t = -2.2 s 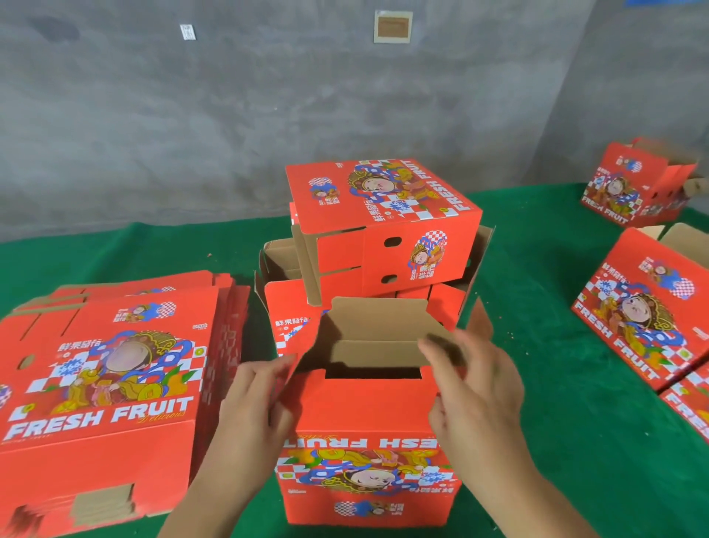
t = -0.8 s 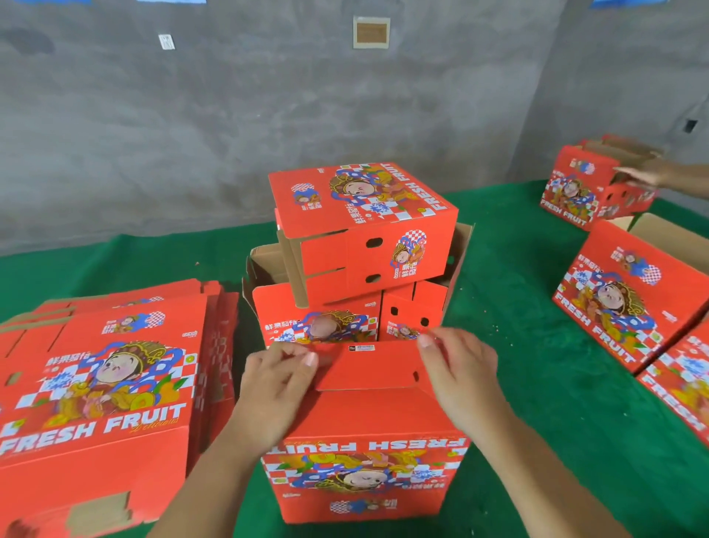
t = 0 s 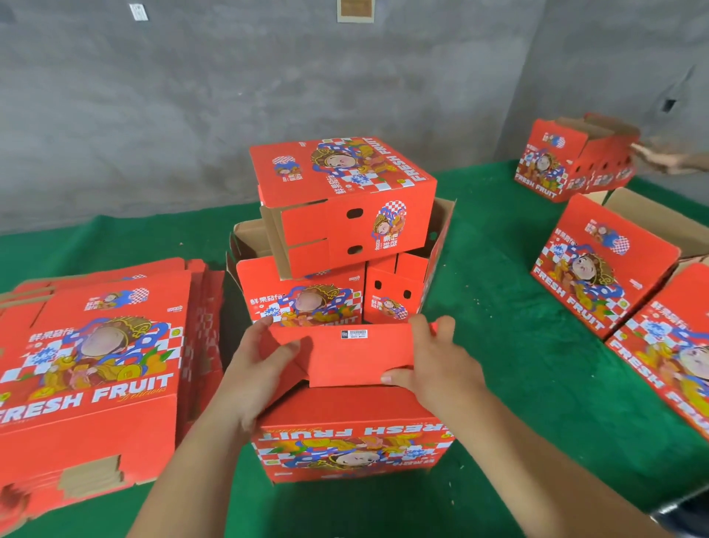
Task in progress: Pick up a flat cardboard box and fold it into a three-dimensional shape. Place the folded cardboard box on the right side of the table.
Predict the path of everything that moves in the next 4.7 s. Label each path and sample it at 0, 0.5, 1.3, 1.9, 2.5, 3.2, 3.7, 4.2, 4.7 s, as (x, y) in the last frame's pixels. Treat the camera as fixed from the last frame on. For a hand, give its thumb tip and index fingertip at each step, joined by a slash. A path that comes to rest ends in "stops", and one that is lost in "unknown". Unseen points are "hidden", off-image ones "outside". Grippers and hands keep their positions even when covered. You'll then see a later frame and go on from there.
red Fresh Fruit cardboard box: (352, 399) (361, 362) (368, 323) (346, 285) (365, 276) stops
red Fresh Fruit cardboard box: (89, 372) (89, 372) (89, 372) (89, 372) (89, 372) (64, 379) (220, 319) (333, 304) (352, 330)
left hand: (298, 337)/(283, 313) (256, 334)/(261, 322) (317, 380)/(301, 355) (313, 305)/(299, 309) (304, 345)/(296, 321) (165, 400)/(148, 378) (199, 376)/(184, 356) (178, 360)/(178, 350) (229, 381)/(224, 371)
right hand: (381, 374)/(414, 325) (431, 318)/(417, 333) (421, 375)/(415, 350) (352, 320)/(381, 303) (309, 338)/(301, 330) (165, 380)/(171, 384) (290, 328)/(284, 311) (417, 310)/(412, 307) (432, 346)/(451, 328)

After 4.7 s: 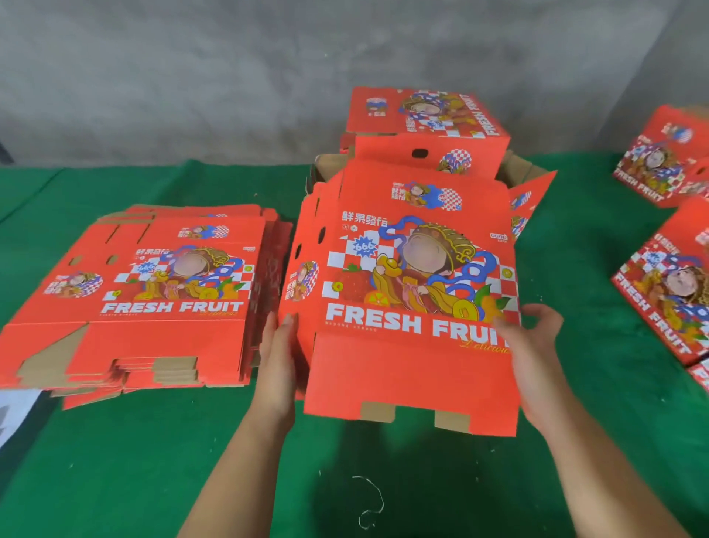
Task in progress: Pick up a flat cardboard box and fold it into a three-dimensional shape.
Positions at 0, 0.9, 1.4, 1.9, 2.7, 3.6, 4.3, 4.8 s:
red Fresh Fruit cardboard box: (410, 294) (412, 313) (381, 329) (389, 260) (382, 275) (408, 312) (399, 320) (403, 324)
left hand: (295, 314)/(289, 306) (391, 368)/(379, 373) (423, 303)/(413, 238) (342, 245)/(326, 258) (302, 267)/(291, 262) (350, 311)/(342, 285) (333, 299)/(305, 264) (341, 309)/(341, 300)
right hand: (493, 321)/(516, 308) (503, 367)/(482, 290) (510, 298)/(480, 272) (436, 251)/(499, 176) (501, 269)/(504, 257) (492, 289)/(520, 243) (477, 320)/(518, 251) (484, 332)/(448, 312)

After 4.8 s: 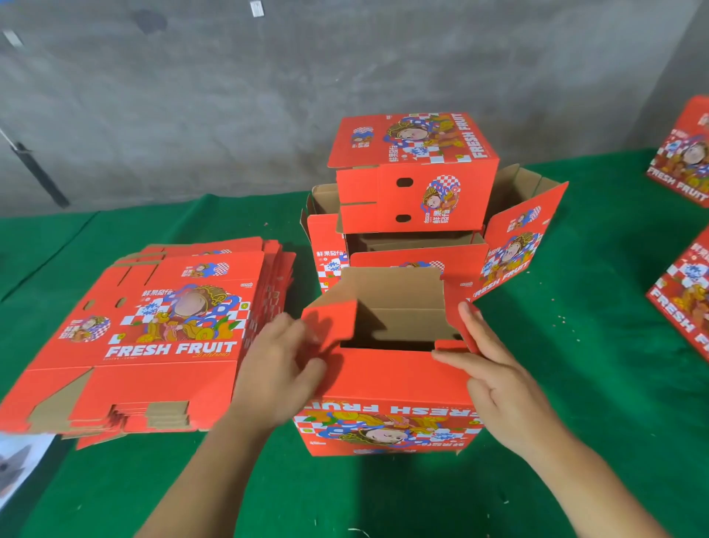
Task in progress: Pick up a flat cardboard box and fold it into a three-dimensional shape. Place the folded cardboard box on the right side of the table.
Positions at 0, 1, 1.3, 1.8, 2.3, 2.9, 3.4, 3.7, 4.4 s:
red Fresh Fruit cardboard box: (388, 366) (382, 380) (377, 380) (407, 378) (387, 369) (393, 359) (462, 338) (497, 313) (546, 287)
left hand: (317, 355)/(318, 345) (366, 354)/(345, 325) (362, 343)/(332, 310) (300, 308)/(314, 322) (315, 337)/(318, 337) (336, 396)/(298, 327) (440, 362)/(413, 306) (464, 348)/(453, 306) (471, 334)/(467, 328)
right hand: (475, 376)/(432, 355) (394, 343)/(403, 298) (388, 349)/(413, 296) (477, 289)/(472, 294) (458, 357)/(470, 322) (453, 386)/(466, 360) (535, 371)/(540, 359) (521, 339)/(567, 312) (501, 321)/(523, 316)

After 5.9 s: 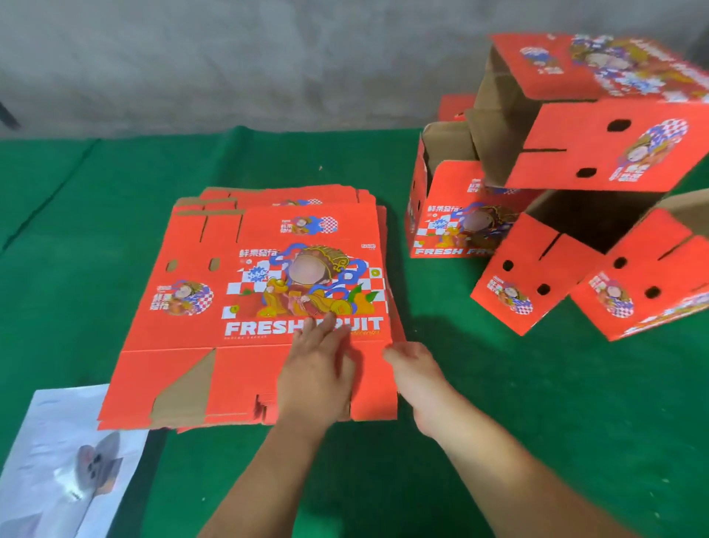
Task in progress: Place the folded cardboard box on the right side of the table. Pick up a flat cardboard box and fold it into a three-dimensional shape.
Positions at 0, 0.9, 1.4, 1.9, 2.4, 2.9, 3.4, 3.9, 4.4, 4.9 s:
red Fresh Fruit cardboard box: (266, 305) (481, 328) (594, 334) (669, 331) (703, 289) outside outside outside outside outside
left hand: (346, 352)/(347, 328) (433, 399)/(375, 329) (470, 380)/(447, 342) (508, 373)/(495, 340) (557, 305)/(551, 292) (622, 219)/(643, 231) (655, 252)/(648, 245) (609, 328)/(538, 324) (524, 304)/(503, 296) (656, 383)/(517, 319)
right hand: (387, 350)/(386, 358) (558, 337)/(544, 331) (622, 334)/(620, 301) (636, 344)/(660, 279) (629, 268)/(659, 202) (677, 319)/(693, 241) outside (672, 338)/(653, 333) (670, 356)/(663, 316) outside/(681, 364)

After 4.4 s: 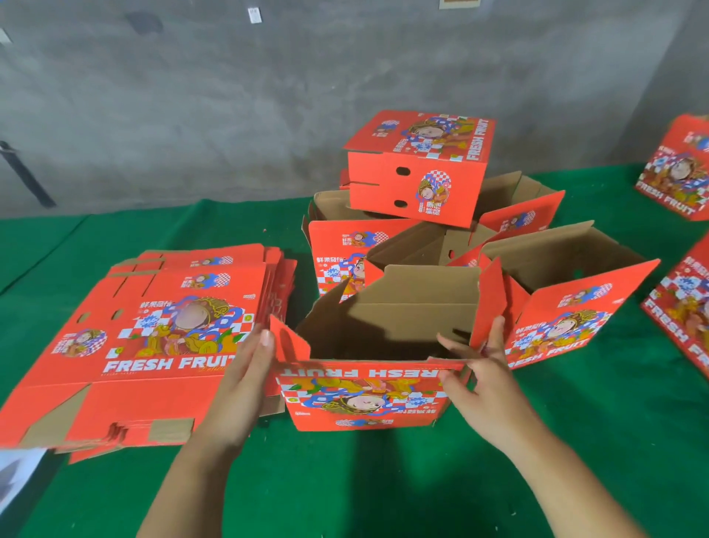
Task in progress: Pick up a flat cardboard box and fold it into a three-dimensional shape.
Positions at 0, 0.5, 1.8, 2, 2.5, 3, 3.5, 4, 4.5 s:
red Fresh Fruit cardboard box: (377, 349) (381, 352) (381, 360) (379, 363) (380, 369) (379, 373) (386, 388) (373, 385) (340, 307)
left hand: (265, 325)/(285, 324) (236, 364)/(296, 342) (306, 360)/(310, 321) (322, 345)/(319, 323) (342, 318)/(335, 299) (323, 294)/(321, 307) (372, 352)/(332, 325) (276, 330)/(293, 339) (189, 238)/(213, 214)
right hand: (441, 373)/(432, 339) (440, 379)/(442, 379) (471, 365)/(465, 315) (473, 367)/(465, 318) (470, 364)/(460, 317) (466, 353)/(446, 347) (411, 369)/(426, 314) (451, 307)/(445, 303) (472, 225)/(449, 212)

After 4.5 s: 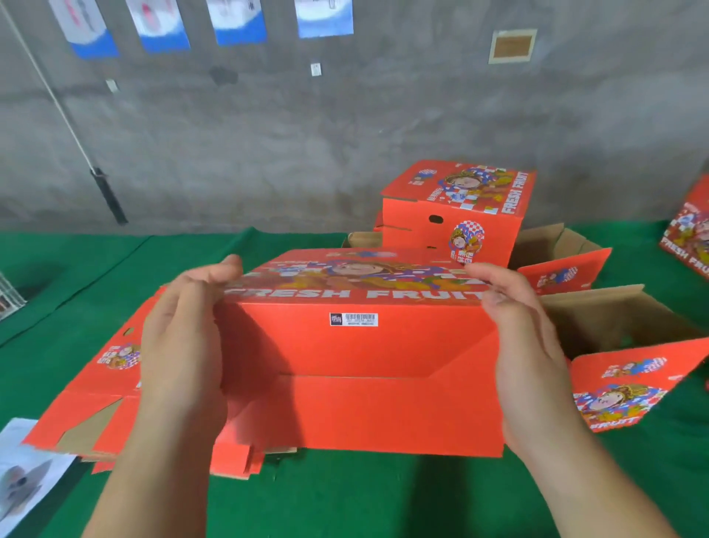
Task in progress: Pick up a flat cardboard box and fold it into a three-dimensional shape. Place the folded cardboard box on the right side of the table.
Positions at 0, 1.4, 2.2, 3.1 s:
red Fresh Fruit cardboard box: (360, 349) (530, 288) (556, 264) (556, 264)
red Fresh Fruit cardboard box: (105, 372) (105, 372) (105, 372) (178, 360)
left hand: (218, 282)/(242, 261) (419, 261)/(426, 253) (419, 348)/(428, 348) (259, 443)/(240, 397)
right hand: (486, 292)/(464, 276) (678, 292)/(685, 265) (420, 386)/(436, 338) (339, 421)/(344, 391)

